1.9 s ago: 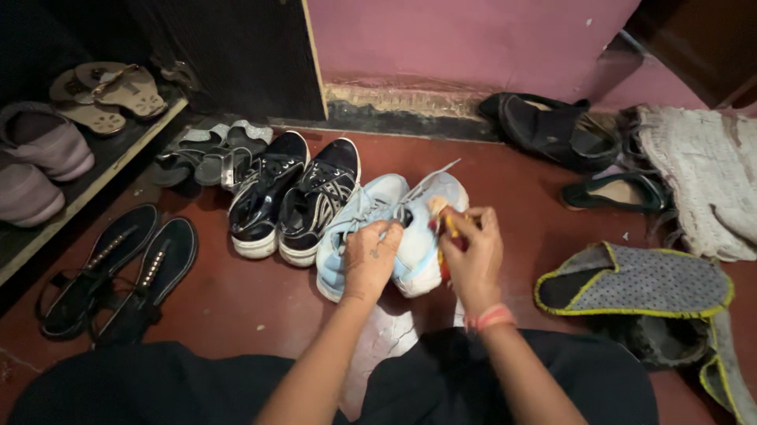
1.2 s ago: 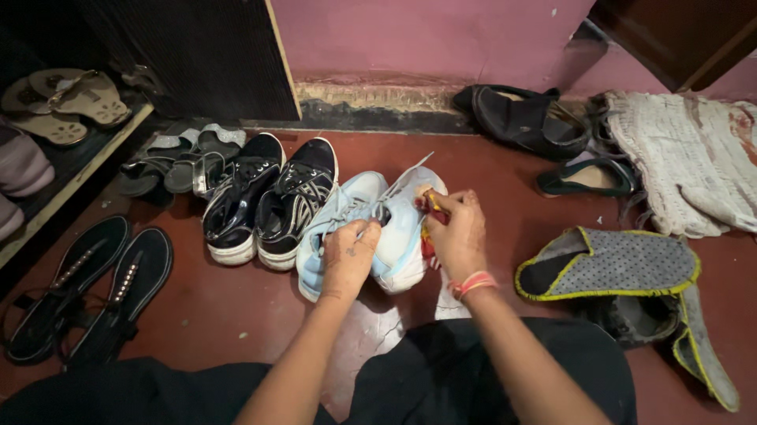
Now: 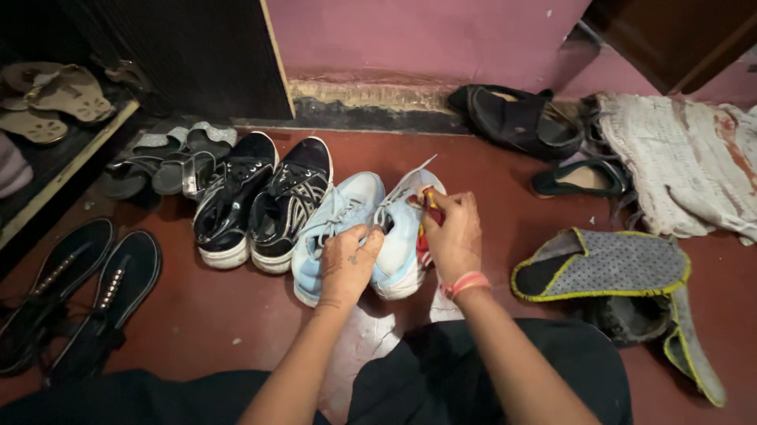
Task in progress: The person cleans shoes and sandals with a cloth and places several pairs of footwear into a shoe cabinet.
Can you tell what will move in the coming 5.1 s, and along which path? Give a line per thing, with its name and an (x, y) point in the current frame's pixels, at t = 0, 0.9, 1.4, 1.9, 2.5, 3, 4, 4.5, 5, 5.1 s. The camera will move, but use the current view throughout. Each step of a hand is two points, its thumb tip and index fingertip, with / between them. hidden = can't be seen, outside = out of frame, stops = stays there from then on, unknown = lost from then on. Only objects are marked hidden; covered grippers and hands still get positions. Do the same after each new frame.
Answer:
light blue sneaker: (402, 236) (404, 230) (406, 233) (419, 230) (429, 228) stops
light blue sneaker: (332, 230) (332, 230) (332, 230) (332, 230) (349, 220) (339, 238) stops
red and yellow cloth: (426, 220) (414, 240) (431, 229) (440, 231) (378, 254) (366, 249) (368, 254) (367, 261) (365, 269) (370, 258)
left hand: (378, 230)/(370, 241) (383, 232)/(376, 241) (388, 234)/(384, 235) (423, 251)/(423, 239) (354, 258)/(349, 220) (329, 258)/(338, 226) stops
right hand: (424, 212)/(427, 191) (421, 230)/(422, 206) (434, 217)/(439, 200) (441, 227)/(444, 202) (383, 240)/(386, 219) (371, 258)/(367, 231) (375, 254)/(370, 228) (374, 259)/(371, 240) (377, 272)/(364, 246) (375, 264)/(366, 237)

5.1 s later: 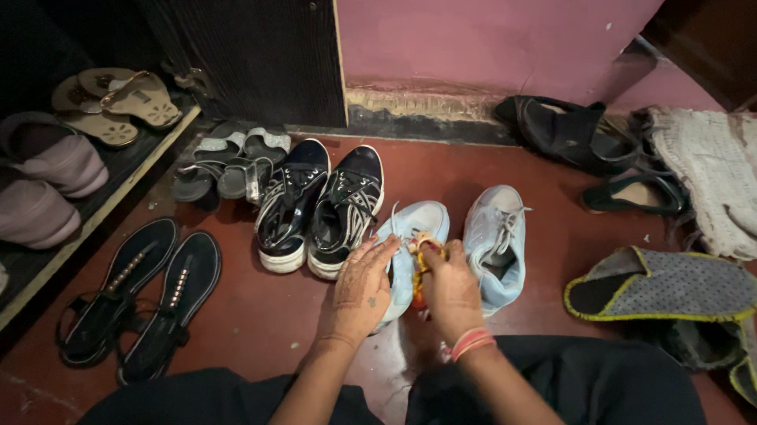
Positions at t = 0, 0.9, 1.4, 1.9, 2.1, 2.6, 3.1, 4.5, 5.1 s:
red and yellow cloth: (422, 269) (406, 313) (428, 287) (430, 262) (421, 258) (431, 278) (437, 251) (402, 250) (399, 249)
left hand: (380, 271)/(397, 240) (385, 271)/(390, 239) (375, 270)/(377, 245) (387, 275)/(393, 248) (395, 284)/(402, 253) (402, 266)/(387, 237) (417, 298)/(387, 227) (421, 299)/(376, 230) (422, 298)/(378, 228)
right hand: (427, 275)/(420, 249) (418, 310)/(411, 282) (442, 275)/(444, 255) (446, 257)/(448, 229) (434, 259)/(432, 226) (439, 289)/(434, 256) (446, 269)/(435, 234) (409, 273)/(390, 254) (407, 275)/(390, 254)

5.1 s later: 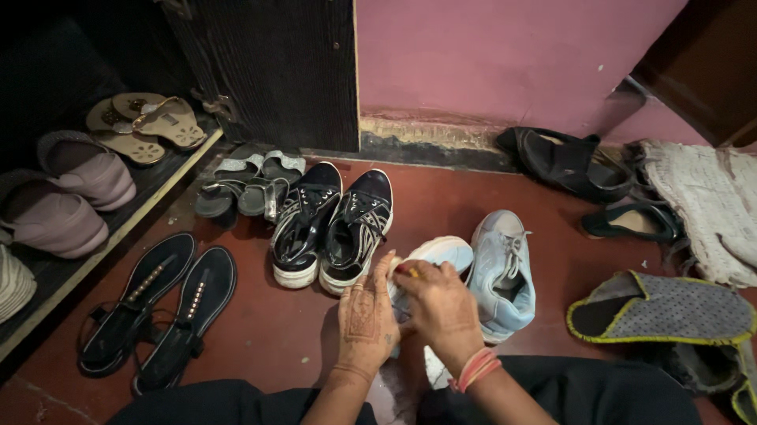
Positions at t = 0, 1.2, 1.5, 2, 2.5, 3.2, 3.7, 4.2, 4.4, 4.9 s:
red and yellow cloth: (407, 272) (405, 287) (441, 244) (439, 256) (419, 271) (449, 245) (430, 257) (414, 273) (446, 247) (448, 252)
left hand: (429, 319)/(387, 251) (410, 312)/(394, 248) (426, 319)/(394, 253) (425, 317)/(392, 250) (428, 314)/(394, 249) (427, 317)/(391, 250) (423, 317)/(389, 250) (425, 315)/(395, 250) (427, 324)/(399, 256) (422, 282)/(396, 260)
right hand: (414, 296)/(398, 276) (411, 311)/(395, 288) (450, 259)/(440, 241) (449, 275)/(433, 260) (436, 295)/(416, 275) (459, 257)/(448, 240) (443, 283)/(426, 261) (430, 300)/(412, 276) (455, 257)/(447, 239) (460, 263)/(451, 237)

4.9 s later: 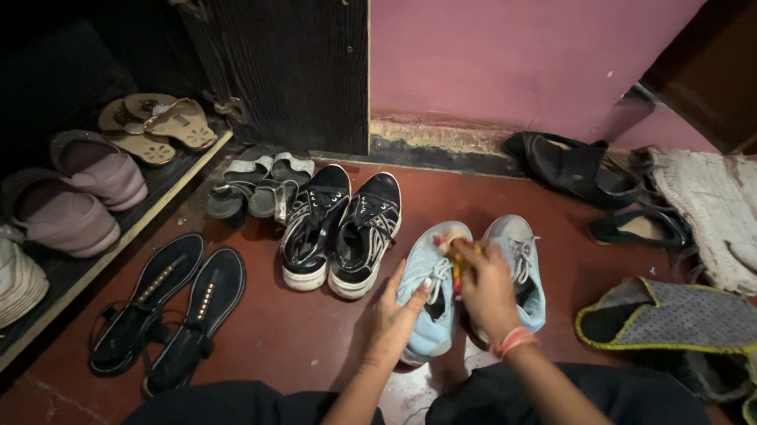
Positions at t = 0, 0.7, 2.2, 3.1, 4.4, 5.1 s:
light blue sneaker: (518, 273) (518, 273) (535, 274) (196, 187) outside outside
light blue sneaker: (431, 290) (413, 278) (462, 269) (165, 219) outside outside
red and yellow cloth: (455, 256) (461, 240) hidden (428, 246) stops
left hand: (429, 286)/(403, 264) (397, 268)/(379, 258) (445, 269)/(429, 249) (100, 236)/(126, 213) outside (75, 249)/outside
right hand: (467, 268)/(458, 242) (461, 262)/(468, 227) (508, 324)/(523, 295) (278, 247)/(266, 195) (43, 194)/(4, 147) (53, 196)/(29, 114)

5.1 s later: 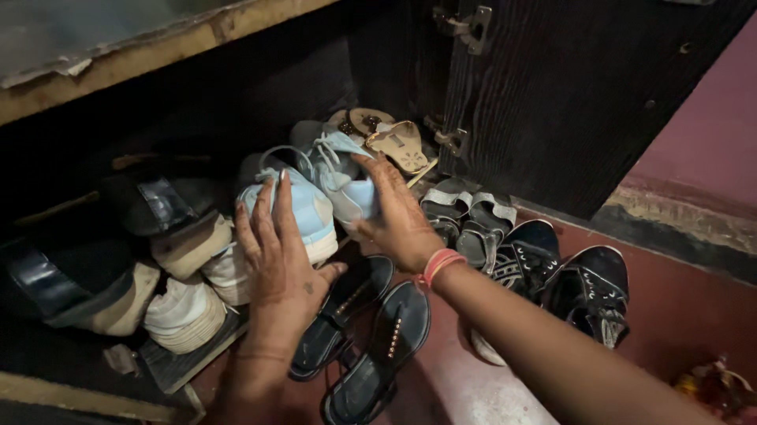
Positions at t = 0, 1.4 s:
light blue sneaker: (341, 174) (322, 149)
light blue sneaker: (287, 210) (265, 182)
left hand: (348, 272)/(282, 176) (341, 220)/(275, 166)
right hand: (346, 221)/(359, 153) (344, 220)/(337, 132)

